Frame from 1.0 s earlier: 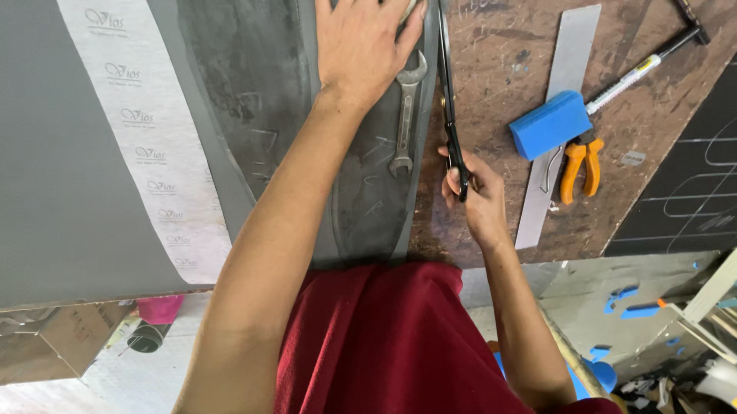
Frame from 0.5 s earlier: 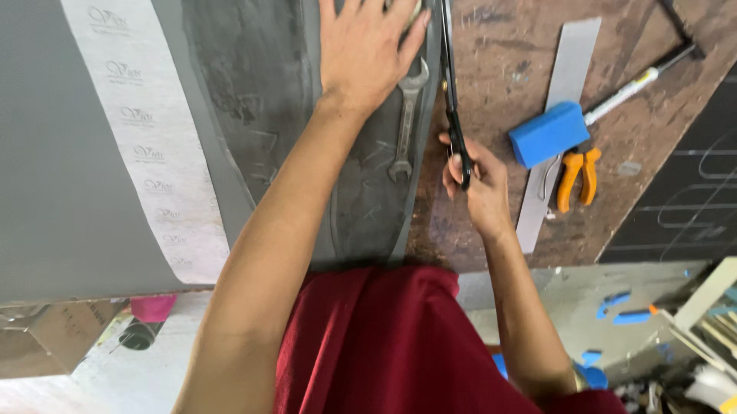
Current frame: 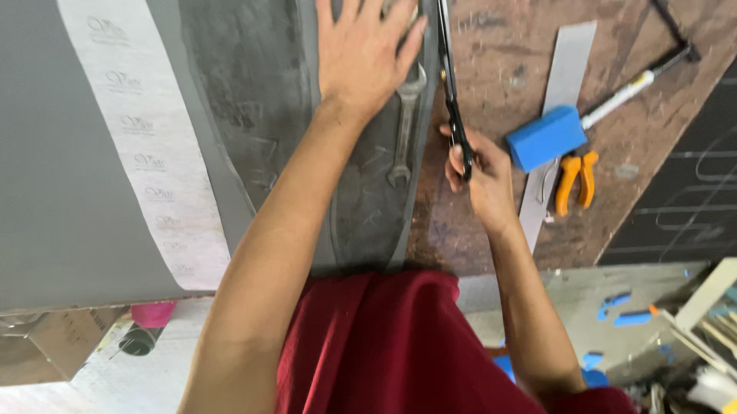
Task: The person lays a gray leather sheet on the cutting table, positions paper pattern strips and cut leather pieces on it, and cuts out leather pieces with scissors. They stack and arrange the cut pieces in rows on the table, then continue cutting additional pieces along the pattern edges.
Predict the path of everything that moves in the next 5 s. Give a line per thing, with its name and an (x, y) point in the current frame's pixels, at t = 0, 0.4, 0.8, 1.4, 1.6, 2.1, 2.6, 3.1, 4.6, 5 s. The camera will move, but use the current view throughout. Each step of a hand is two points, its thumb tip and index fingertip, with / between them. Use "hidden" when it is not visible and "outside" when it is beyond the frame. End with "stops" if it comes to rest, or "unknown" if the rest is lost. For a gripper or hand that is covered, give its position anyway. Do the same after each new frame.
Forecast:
black tailor scissors: (450, 90) (450, 76) (449, 66) outside outside outside outside outside (482, 181) (471, 201)
right hand: (451, 145)/(444, 132) (451, 134)/(443, 120) (452, 122)/(444, 111) (589, 36)/(566, 15) outside outside outside outside (473, 229)/(473, 215) (455, 236)/(474, 224)

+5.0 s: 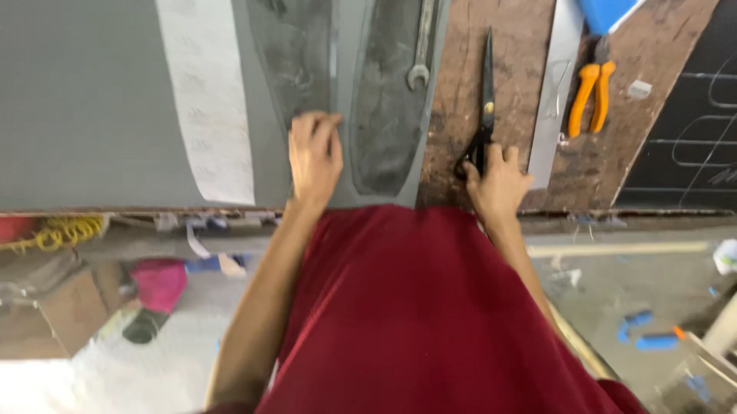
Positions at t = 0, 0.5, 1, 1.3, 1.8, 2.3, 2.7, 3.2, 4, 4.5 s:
steel open-end wrench: (424, 29) (424, 6) (419, 9) (405, 16) (384, 47) outside hidden hidden hidden hidden
left hand: (336, 130)/(342, 115) (364, 134)/(357, 101) (376, 163)/(363, 133) (342, 165)/(332, 141) (279, 73)/(265, 10) (285, 89)/(274, 11) (290, 93)/(278, 18) (305, 117)/(313, 71) (302, 187)/(330, 120) (299, 193)/(329, 129)
right hand: (470, 163)/(489, 150) (411, 28)/(439, 15) (409, 31)/(428, 14) (403, 39)/(426, 28) (383, 59)/(391, 57) outside (315, 123)/(318, 84) (309, 195)/(317, 154) (317, 225)/(321, 187) (328, 208)/(333, 191)

